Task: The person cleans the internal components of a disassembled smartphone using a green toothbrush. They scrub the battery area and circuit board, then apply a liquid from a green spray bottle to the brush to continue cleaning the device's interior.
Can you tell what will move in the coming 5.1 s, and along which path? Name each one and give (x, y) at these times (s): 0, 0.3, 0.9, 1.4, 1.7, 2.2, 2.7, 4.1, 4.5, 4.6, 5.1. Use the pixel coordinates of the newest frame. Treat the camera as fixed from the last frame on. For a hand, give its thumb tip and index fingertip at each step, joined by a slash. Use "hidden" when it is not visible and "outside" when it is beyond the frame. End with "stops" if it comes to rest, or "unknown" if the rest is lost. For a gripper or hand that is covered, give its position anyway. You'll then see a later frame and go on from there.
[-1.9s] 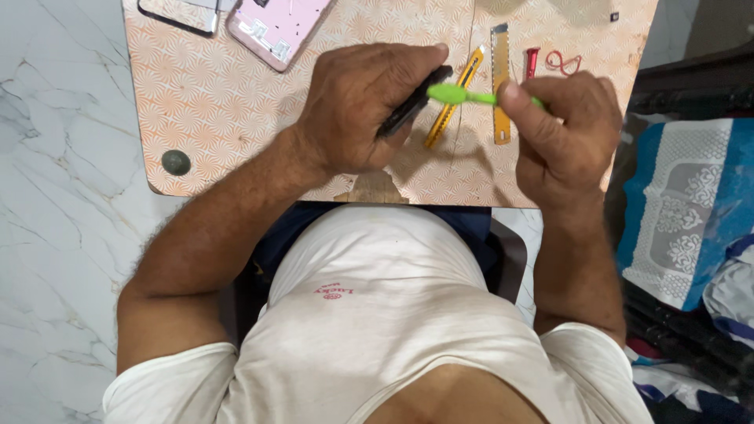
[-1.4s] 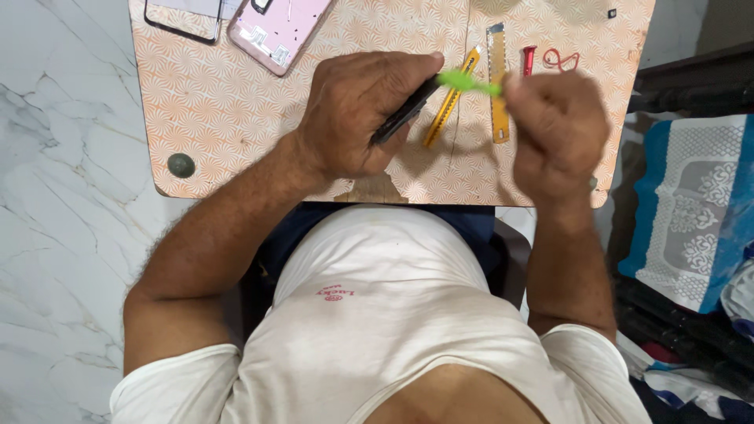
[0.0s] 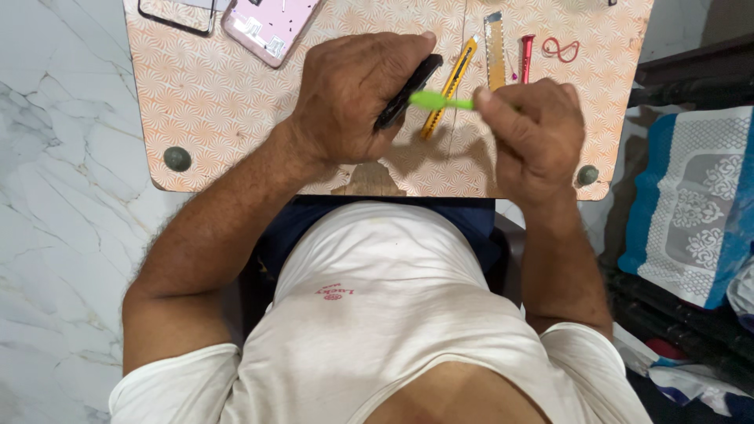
black smartphone body: (408, 91) (409, 90) (403, 85) (401, 79) (393, 65) (391, 55) (380, 48) (387, 55) (395, 59) (396, 60) (397, 65)
green toothbrush: (477, 106) (485, 101) (541, 66) (572, 60) (464, 95) (477, 75) stops
green spray bottle: hidden hidden hidden hidden hidden outside outside outside outside outside (523, 165)
left hand: (417, 85)/(432, 36) (415, 81)/(433, 36) (411, 70)/(428, 27) (416, 76)/(438, 23) (414, 61)/(430, 6) (407, 56)/(426, 0) (400, 49)/outside (411, 54)/outside (410, 54)/(433, 1) (408, 56)/outside (410, 59)/(428, 4)
right hand: (491, 109)/(475, 97) (498, 103)/(483, 92) (530, 91)/(535, 63) (563, 77)/(567, 53) (479, 113)/(486, 112) (567, 6)/outside outside outside outside outside (583, 150)/outside

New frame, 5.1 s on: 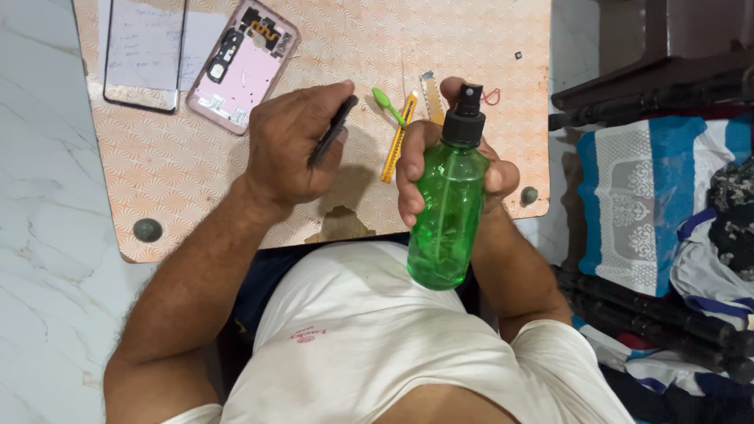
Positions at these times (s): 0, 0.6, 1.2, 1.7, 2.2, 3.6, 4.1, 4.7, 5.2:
black smartphone body: (332, 130) (349, 130) (355, 139) (356, 137) (355, 136) (354, 134) (352, 132) (343, 133) (346, 135)
green spray bottle: (449, 198) (398, 193) (395, 192) (394, 191) (395, 191) (395, 190) (395, 186) hidden hidden
left hand: (343, 124)/(349, 83) (344, 138)/(353, 89) (359, 148)/(357, 95) (355, 145)/(361, 100) (353, 149)/(361, 97) (351, 145)/(361, 94) (351, 143)/(360, 92) (349, 120)/(361, 89) (348, 123)/(365, 87)
right hand: (487, 182)/(451, 74) (377, 200)/(387, 131) (372, 193)/(384, 132) (372, 194)/(386, 130) (372, 194)/(386, 134) (371, 193)/(388, 133) (373, 188)/(390, 129) unknown

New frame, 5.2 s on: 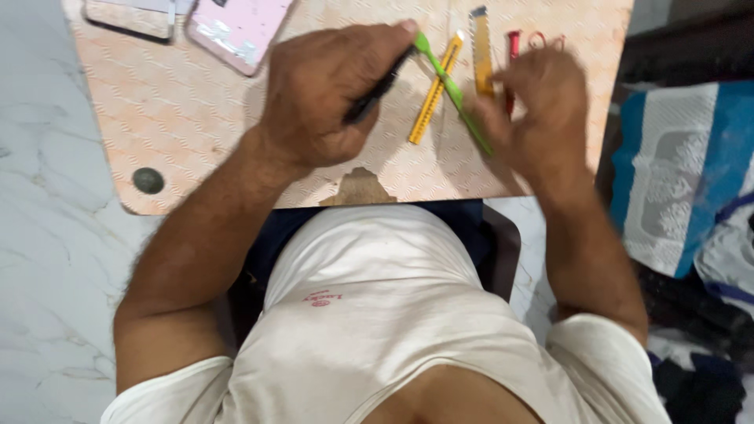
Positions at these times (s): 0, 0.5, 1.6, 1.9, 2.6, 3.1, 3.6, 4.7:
green toothbrush: (455, 95) (480, 80) (475, 105) (471, 106) (480, 96) (479, 97) (474, 108) (478, 93)
left hand: (382, 69)/(412, 21) (375, 78)/(404, 34) (381, 66)/(398, 11) (378, 69)/(396, 12) (384, 69)/(400, 12) (389, 69)/(408, 17) (383, 71)/(406, 21) (403, 88)/(420, 26)
right hand: (479, 99)/(505, 85) (495, 102)/(498, 75) (510, 103)/(494, 92) (505, 113)/(492, 100) (499, 107)/(492, 96) (502, 113)/(498, 103) (495, 113)/(493, 104) (500, 93)/(494, 92)

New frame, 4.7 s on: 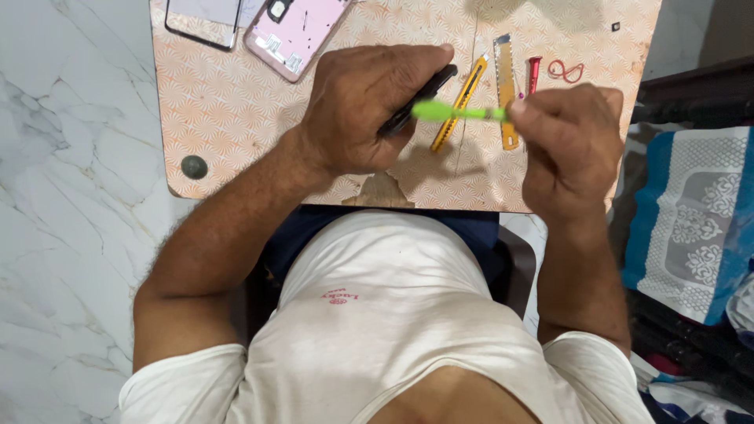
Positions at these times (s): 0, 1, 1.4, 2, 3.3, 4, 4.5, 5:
green toothbrush: (497, 114) (503, 111) (493, 122) (502, 120) (474, 122) (496, 125) (474, 127) (482, 123)
left hand: (429, 106)/(448, 52) (421, 94)/(446, 51) (424, 110)/(443, 55) (423, 102)/(438, 51) (426, 97)/(435, 37) (429, 92)/(435, 41) stops
right hand: (517, 116)/(511, 113) (527, 119)/(522, 113) (497, 132)/(506, 116) (518, 127)/(509, 116) (470, 137)/(477, 126) (495, 136)/(504, 125) (477, 137)/(484, 126) (482, 137)/(486, 125)

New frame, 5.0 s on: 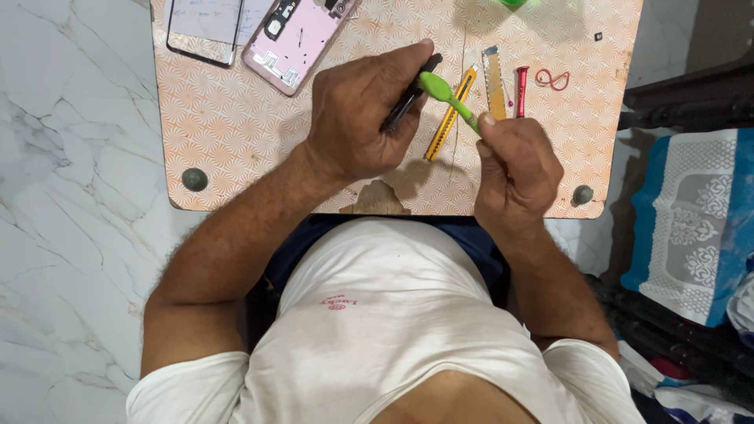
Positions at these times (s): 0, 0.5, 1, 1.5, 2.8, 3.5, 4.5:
green toothbrush: (475, 122) (482, 123) (471, 129) (470, 128) (478, 128) (475, 133) (490, 127)
right hand: (475, 137)/(479, 125) (481, 136)/(485, 124) (478, 138)/(484, 127) (479, 138)/(481, 126) (487, 143)/(489, 131) (488, 142)/(487, 129) (492, 140)/(494, 129)

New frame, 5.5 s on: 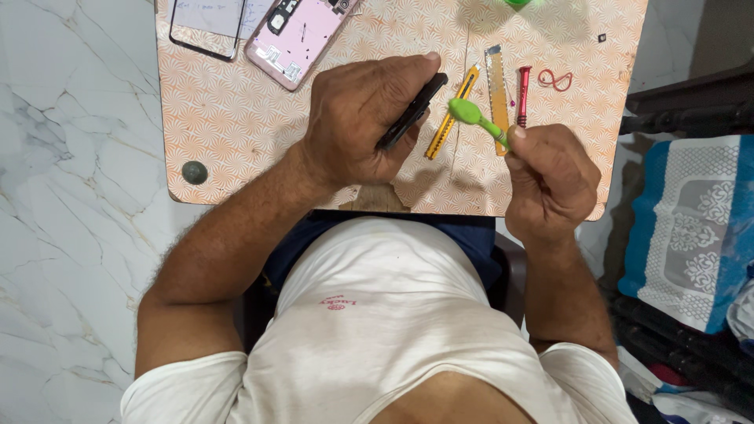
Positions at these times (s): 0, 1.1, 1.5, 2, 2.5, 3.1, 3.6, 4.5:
green toothbrush: (504, 139) (485, 134) (477, 140) (502, 132) (478, 138) (481, 135) (484, 138) (468, 129)
right hand: (505, 144)/(514, 136) (497, 142)/(497, 132) (491, 149)/(488, 136) (504, 139)/(508, 131) (493, 147)/(493, 136) (491, 145)/(491, 135) (494, 145)/(495, 134) (481, 139)/(480, 127)

